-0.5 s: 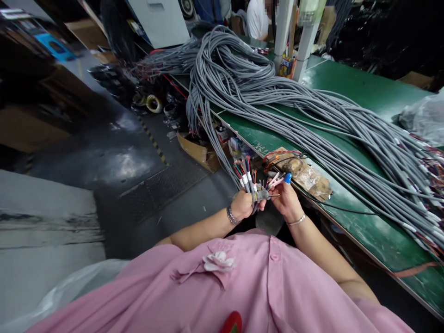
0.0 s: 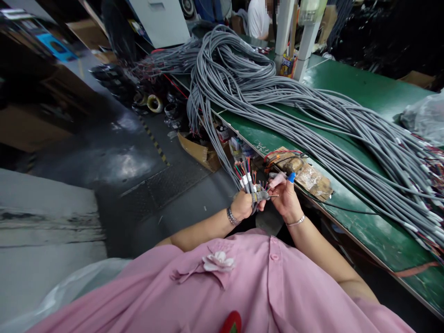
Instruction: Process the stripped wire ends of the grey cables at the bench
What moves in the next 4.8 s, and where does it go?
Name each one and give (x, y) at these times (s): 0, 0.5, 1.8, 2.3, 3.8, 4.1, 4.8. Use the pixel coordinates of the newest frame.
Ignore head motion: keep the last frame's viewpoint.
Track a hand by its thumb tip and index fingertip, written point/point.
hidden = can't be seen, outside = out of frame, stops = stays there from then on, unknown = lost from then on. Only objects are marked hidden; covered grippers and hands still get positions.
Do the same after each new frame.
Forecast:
bunch of grey cables with stripped ends: (248, 186) (247, 187) (244, 186) (245, 188) (251, 201) (243, 194) (244, 195)
left hand: (267, 193)/(264, 199) (267, 191)/(265, 199) (265, 188)/(263, 194) (264, 191)/(263, 198) (269, 207)/(266, 212) (261, 198)/(260, 205) (263, 199)/(261, 208)
right hand: (291, 174)/(277, 180) (286, 176)/(277, 180) (285, 178)/(278, 180) (288, 179)/(275, 184) (264, 197)/(264, 199) (267, 195)/(265, 195) unknown

